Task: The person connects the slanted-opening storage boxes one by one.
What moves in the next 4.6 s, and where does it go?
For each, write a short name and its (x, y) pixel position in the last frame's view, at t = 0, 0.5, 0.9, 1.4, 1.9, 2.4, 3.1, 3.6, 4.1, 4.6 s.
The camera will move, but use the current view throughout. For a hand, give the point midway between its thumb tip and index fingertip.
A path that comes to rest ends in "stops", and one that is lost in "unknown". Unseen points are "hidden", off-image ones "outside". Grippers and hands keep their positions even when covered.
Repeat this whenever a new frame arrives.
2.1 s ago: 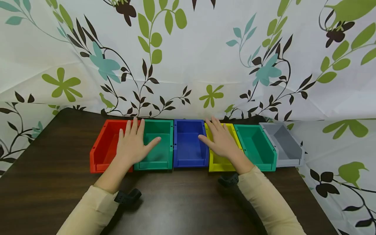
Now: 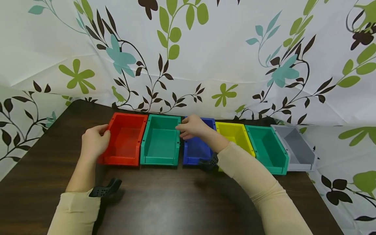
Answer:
green storage box: (161, 140) (160, 139) (163, 135) (164, 134) (164, 134) (165, 132) (163, 132) (164, 139) (165, 135) (165, 134)

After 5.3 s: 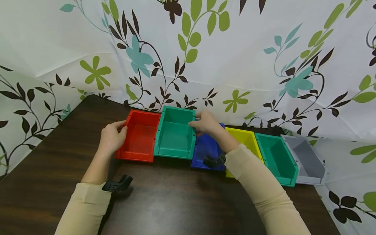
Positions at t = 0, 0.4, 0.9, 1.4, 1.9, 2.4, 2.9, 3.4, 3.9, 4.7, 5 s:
green storage box: (176, 133) (176, 133) (176, 134) (176, 134) (176, 137) (175, 138) stops
left hand: (121, 124) (122, 124) (122, 124) (122, 123) (123, 123) (123, 123) (123, 123) (122, 122) (139, 121) (158, 129) (155, 129)
right hand: (189, 120) (163, 123) (156, 128) (156, 129) (156, 133) (156, 135) (156, 137) (159, 132) (180, 127) (221, 123) (230, 126)

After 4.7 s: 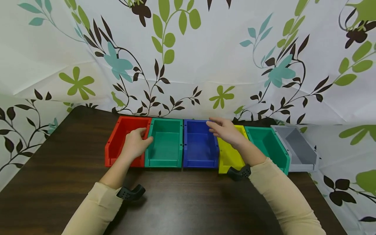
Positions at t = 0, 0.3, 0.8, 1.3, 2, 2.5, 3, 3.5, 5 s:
red storage box: (128, 141) (125, 141) (118, 142) (116, 141) stops
green storage box: (164, 143) (162, 143) (155, 143) (154, 143) stops
blue storage box: (201, 144) (201, 144) (199, 144) (192, 143) (191, 142) (193, 141) (193, 138) (192, 137) (190, 136)
left hand: (145, 133) (142, 133) (135, 134) stops
right hand: (206, 121) (216, 122) (215, 124) (206, 127) (203, 133) (205, 132) (206, 130) (204, 129) (196, 118)

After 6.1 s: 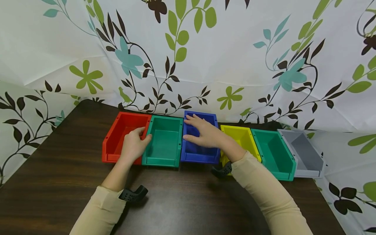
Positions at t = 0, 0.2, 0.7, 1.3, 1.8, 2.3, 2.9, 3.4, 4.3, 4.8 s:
blue storage box: (200, 137) (200, 138) (200, 139) (199, 142) (198, 143) (198, 143) (198, 143) (198, 143) (197, 144) (191, 143)
left hand: (144, 131) (144, 131) (144, 131) (144, 131) (144, 131) (144, 130) (144, 130) (144, 130) (141, 131) (135, 130)

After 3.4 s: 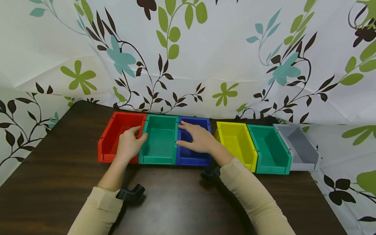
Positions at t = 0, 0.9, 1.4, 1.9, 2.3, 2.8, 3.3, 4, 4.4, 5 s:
red storage box: (122, 137) (120, 138) (115, 138) (106, 138) (104, 138) (104, 138) (104, 138) (107, 139) stops
green storage box: (159, 139) (158, 140) (152, 139) (144, 140) stops
blue storage box: (194, 141) (193, 142) (187, 141) (179, 142) stops
yellow storage box: (236, 146) (236, 146) (236, 146) (236, 146) (236, 146) (223, 147) (221, 144) (221, 136) stops
left hand: (139, 130) (136, 130) (130, 130) (121, 130) (131, 126) (156, 135) (156, 136) (160, 137) stops
right hand: (175, 135) (211, 133) (236, 128) (250, 120) (254, 118) (237, 130) (234, 137) (235, 130) stops

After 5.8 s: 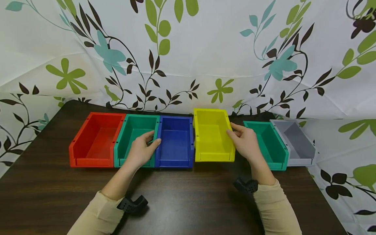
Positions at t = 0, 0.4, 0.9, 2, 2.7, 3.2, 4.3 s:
red storage box: hidden hidden (97, 139) (96, 140) (97, 139) (97, 139) (88, 140)
green storage box: hidden hidden (136, 141) (136, 140) (137, 141) (137, 140) (128, 141)
blue storage box: hidden hidden (174, 142) (174, 142) (175, 142) (175, 142) (167, 142)
yellow storage box: (214, 135) (214, 135) (213, 136) (212, 137) (211, 141) (210, 142) (203, 143)
right hand: (228, 127) (228, 126) (211, 125) (190, 127) (190, 132) (189, 134) (227, 127)

